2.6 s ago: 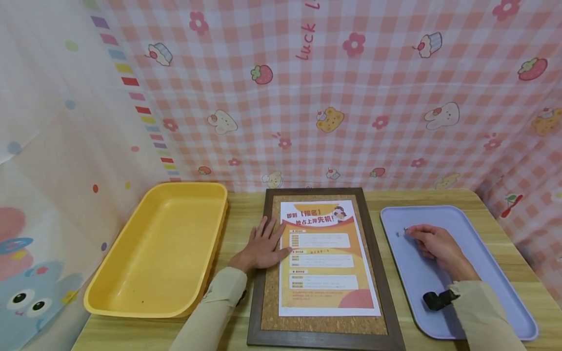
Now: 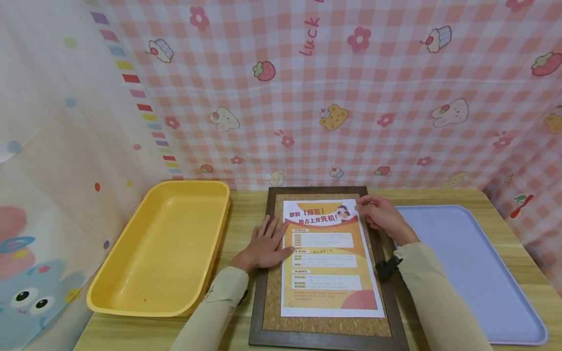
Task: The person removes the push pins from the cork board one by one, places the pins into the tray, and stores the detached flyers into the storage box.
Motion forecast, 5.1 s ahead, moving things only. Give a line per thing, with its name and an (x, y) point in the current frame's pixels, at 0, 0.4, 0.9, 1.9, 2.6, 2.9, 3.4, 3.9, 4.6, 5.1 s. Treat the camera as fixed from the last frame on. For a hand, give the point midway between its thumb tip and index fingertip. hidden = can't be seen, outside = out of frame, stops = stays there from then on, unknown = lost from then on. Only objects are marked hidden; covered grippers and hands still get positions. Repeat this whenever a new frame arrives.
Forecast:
right hand: (352, 203) (348, 198) (348, 201) (347, 200) (349, 200) (350, 199) (347, 210) (349, 216) (353, 213) (353, 209)

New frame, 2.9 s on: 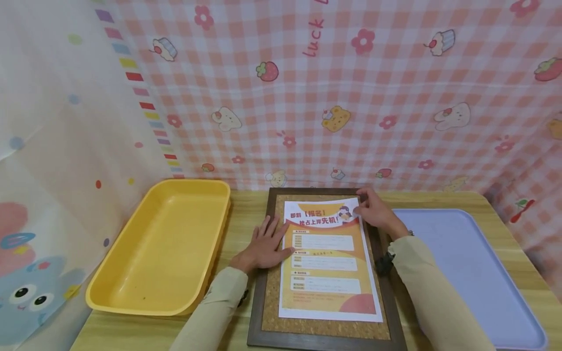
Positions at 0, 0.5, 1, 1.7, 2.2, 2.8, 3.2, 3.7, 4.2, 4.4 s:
orange and white flyer: (327, 254) (327, 255) (328, 254) (326, 251) (321, 245) (300, 238) (274, 229) (238, 228) (208, 233) (199, 234)
left hand: (289, 231) (289, 230) (289, 230) (292, 228) (286, 223) (265, 220) (240, 212) (206, 211) (181, 215) (175, 215)
right hand: (350, 201) (348, 212) (349, 218) (354, 215) (353, 211) (336, 203) (315, 197) (280, 197) (249, 199) (242, 201)

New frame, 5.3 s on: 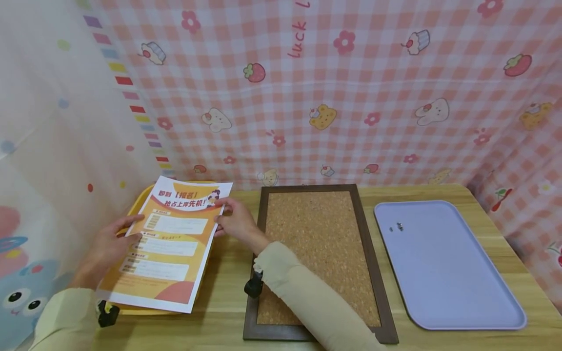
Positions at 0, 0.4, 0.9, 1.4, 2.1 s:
orange and white flyer: (172, 240) (165, 242) (160, 244) stops
right hand: (215, 210) (209, 212) (202, 214) stops

